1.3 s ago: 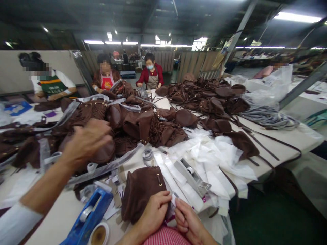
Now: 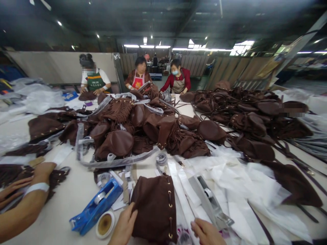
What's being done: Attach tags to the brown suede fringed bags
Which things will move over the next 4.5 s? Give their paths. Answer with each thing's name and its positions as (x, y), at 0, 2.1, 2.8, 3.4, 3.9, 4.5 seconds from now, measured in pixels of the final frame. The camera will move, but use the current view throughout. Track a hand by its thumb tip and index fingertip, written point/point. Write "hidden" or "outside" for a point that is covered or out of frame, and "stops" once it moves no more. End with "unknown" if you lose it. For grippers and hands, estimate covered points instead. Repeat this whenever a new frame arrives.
brown suede fringed bag: (155, 208) (140, 149) (147, 173) (147, 174) (148, 175) (149, 175)
left hand: (138, 209)/(139, 203) (138, 162)/(144, 161) (143, 203)/(150, 189) (150, 196)/(154, 194) (152, 186)/(157, 195) (156, 192)/(157, 195)

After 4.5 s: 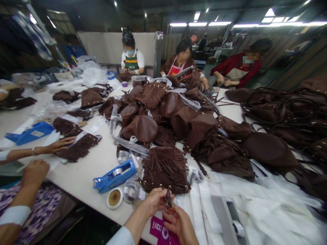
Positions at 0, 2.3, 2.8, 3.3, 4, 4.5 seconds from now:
brown suede fringed bag: (166, 170) (164, 177) (163, 176) (164, 175) stops
left hand: (169, 191)/(169, 194) (169, 201)/(164, 209) (164, 205)/(163, 210) (160, 188)/(160, 202) (163, 190)/(164, 195) unknown
right hand: (173, 204)/(169, 207) (163, 194)/(166, 212) (158, 193)/(157, 202) (162, 192)/(159, 198) (160, 194)/(160, 203) (159, 200)/(158, 204)

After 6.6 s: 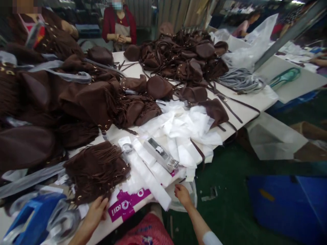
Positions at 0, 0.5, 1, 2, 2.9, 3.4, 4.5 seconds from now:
brown suede fringed bag: (97, 171) (100, 171) (96, 178) (95, 182) (95, 183) (97, 183) (100, 181)
left hand: (113, 197)/(107, 203) (113, 200)/(110, 201) (111, 206)/(107, 211) (107, 206)/(110, 213) (101, 224)/(103, 238) (96, 212)/(110, 213) (114, 211)/(114, 206)

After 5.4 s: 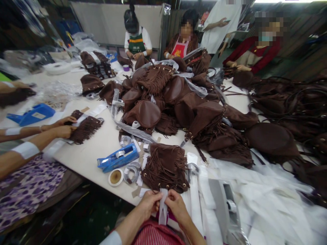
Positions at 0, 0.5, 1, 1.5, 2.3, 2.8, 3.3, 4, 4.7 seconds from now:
white wrapping sheet: (163, 206) (162, 202) (161, 201) (159, 200) (160, 202) (159, 196) (159, 200) (161, 205) (160, 204)
right hand: (162, 196)/(167, 200) (161, 201)/(161, 195) (162, 205)/(160, 193) (158, 195)/(162, 197) (163, 187)/(165, 196) (247, 216)/(240, 217) (253, 235)/outside (163, 203)/(168, 211) (163, 205)/(163, 208)

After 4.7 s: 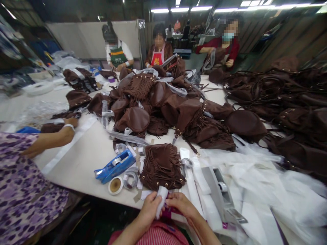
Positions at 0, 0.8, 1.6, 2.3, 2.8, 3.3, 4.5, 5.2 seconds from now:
brown suede fringed bag: (162, 167) (163, 168) (163, 173) (162, 173) (156, 155) (142, 120) (70, 148) (70, 148)
brown suede fringed bag: hidden (157, 136) (157, 136) (157, 136) (157, 136) (157, 136) (162, 148) (265, 44)
left hand: (162, 195)/(162, 199) (164, 198)/(160, 194) (161, 200)/(161, 199) (160, 205)/(160, 202) (141, 159)/(143, 156) (76, 114)/(80, 111) unknown
right hand: (163, 201)/(165, 204) (164, 207)/(161, 204) (164, 204)/(161, 206) unknown

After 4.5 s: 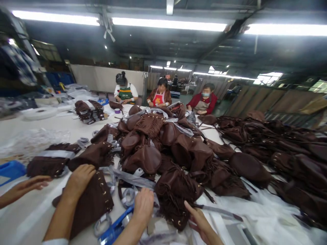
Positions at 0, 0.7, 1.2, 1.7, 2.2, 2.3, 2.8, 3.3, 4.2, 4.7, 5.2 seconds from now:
brown suede fringed bag: (176, 194) (261, 115) (234, 183) (195, 207) (203, 217) (205, 220) outside outside (168, 208) (199, 229) outside

